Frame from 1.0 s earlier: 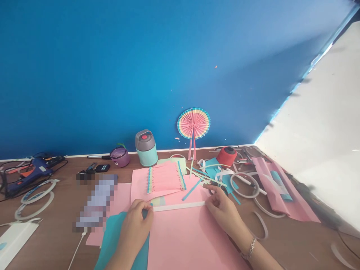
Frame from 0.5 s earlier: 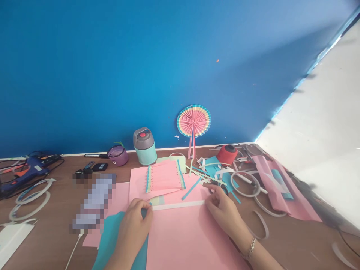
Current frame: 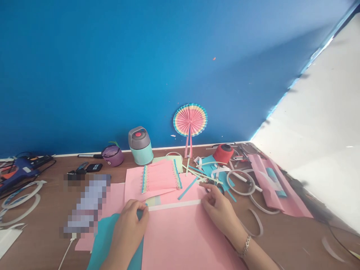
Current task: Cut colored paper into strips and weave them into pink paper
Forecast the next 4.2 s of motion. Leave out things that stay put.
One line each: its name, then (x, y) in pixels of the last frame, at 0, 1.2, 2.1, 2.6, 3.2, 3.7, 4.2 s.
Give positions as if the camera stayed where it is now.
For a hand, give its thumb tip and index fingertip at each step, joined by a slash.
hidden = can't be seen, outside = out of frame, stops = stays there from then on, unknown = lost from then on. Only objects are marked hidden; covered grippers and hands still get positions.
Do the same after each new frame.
pink paper sheet: (180, 237) (180, 237) (180, 237) (180, 237) (185, 239) (193, 225) (190, 239)
white tape strip: (174, 205) (175, 205) (174, 205) (175, 204) (180, 202) (188, 196) (185, 200)
left hand: (145, 209)/(146, 214) (144, 210)/(146, 214) (144, 212)/(147, 205) (143, 217)/(150, 211) (143, 219)/(154, 208) (148, 216)/(151, 207) (163, 228)/(173, 218)
right hand: (208, 201)/(202, 187) (207, 201)/(202, 187) (206, 202)/(202, 188) (209, 203)/(201, 188) (178, 244)/(168, 211) (207, 215)/(209, 197) (182, 219)/(167, 210)

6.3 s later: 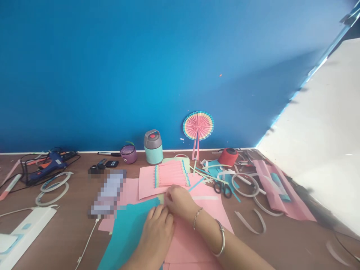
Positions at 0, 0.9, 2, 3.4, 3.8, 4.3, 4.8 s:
white tape strip: (200, 198) (189, 191) hidden hidden hidden hidden hidden
thin blue paper strip: (196, 184) (196, 184) (196, 184) (173, 192) (170, 195) (173, 193) (176, 192)
left hand: (169, 219)/(172, 228) (170, 220)/(175, 217) (165, 222)/(178, 213) (171, 220)/(177, 209) (162, 199)/(164, 195) (163, 186)/(164, 191) (164, 190)/(166, 194)
right hand: (171, 196)/(170, 201) (196, 173)/(194, 178) unknown

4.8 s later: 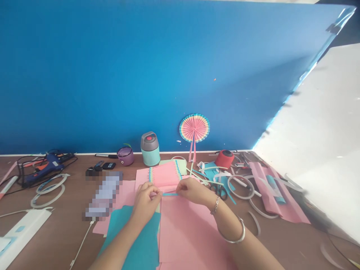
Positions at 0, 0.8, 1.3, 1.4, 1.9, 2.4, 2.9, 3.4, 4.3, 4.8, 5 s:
thin blue paper strip: (171, 194) (173, 197) (173, 198) (173, 198) (173, 198) (173, 197) (172, 198) (172, 197) (175, 197) (178, 197) (178, 197)
left hand: (160, 192)/(162, 196) (160, 196)/(162, 199) (160, 196)/(161, 200) (160, 196)/(161, 200) (159, 197)/(161, 201) (160, 197)/(161, 201) (157, 197)/(160, 198) (156, 197)/(163, 196) (161, 222)/(172, 202) (160, 225)/(178, 206) (159, 225)/(177, 206)
right hand: (181, 193)/(177, 196) (186, 196)/(180, 195) (187, 197)/(180, 195) (187, 197)/(180, 194) (186, 197)/(180, 194) (186, 196)/(180, 193) (186, 197)/(179, 194) (186, 198)/(179, 194) (183, 195)/(180, 193) (193, 195)/(188, 190) (195, 196)/(189, 191)

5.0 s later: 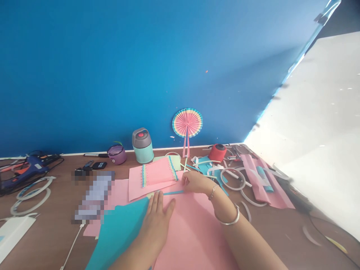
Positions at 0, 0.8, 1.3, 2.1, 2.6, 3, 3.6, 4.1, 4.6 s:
left hand: (154, 221)/(172, 201) (154, 222)/(172, 201) (154, 221)/(172, 201) (154, 220)/(172, 201) (154, 219)/(171, 201) (153, 220)/(171, 201) (152, 216)/(168, 203) (155, 217)/(169, 205) (162, 215)/(172, 207)
right hand: (189, 191)/(184, 186) (189, 191)/(184, 187) (189, 192)/(184, 187) (189, 192)/(185, 186) (196, 188)/(191, 184) (188, 192)/(194, 186) (215, 166)/(213, 169) (203, 173)/(201, 177) (197, 170)/(194, 172)

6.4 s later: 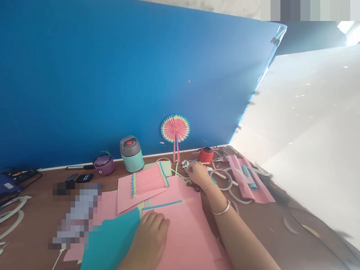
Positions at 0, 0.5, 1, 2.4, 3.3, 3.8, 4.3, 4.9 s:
pink paper sheet: (178, 236) (177, 236) (176, 245) (174, 247) stops
thin blue paper strip: hidden (194, 162) (191, 166) (178, 200) (177, 206) stops
left hand: (164, 227)/(171, 229) (162, 231)/(175, 221) (167, 231)/(175, 224) (164, 234)/(174, 223) (164, 232)/(174, 226) stops
right hand: (191, 170)/(189, 172) (202, 161)/(198, 159) (194, 171)/(191, 165) (185, 200)/(189, 203) (183, 203)/(187, 205) stops

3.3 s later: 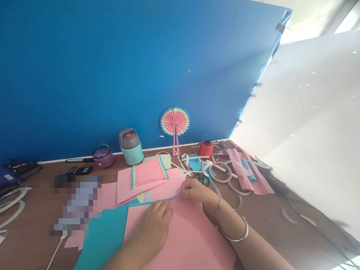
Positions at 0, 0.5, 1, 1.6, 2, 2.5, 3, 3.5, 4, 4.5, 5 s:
right hand: (182, 194)/(186, 196) (183, 195)/(187, 196) (183, 195)/(187, 196) (183, 195)/(188, 195) (184, 195)/(187, 196) (184, 196)/(187, 196) (184, 195)/(188, 195) (185, 195)/(188, 196) (191, 195)/(197, 194) (192, 196)/(197, 193) (193, 197)/(199, 192)

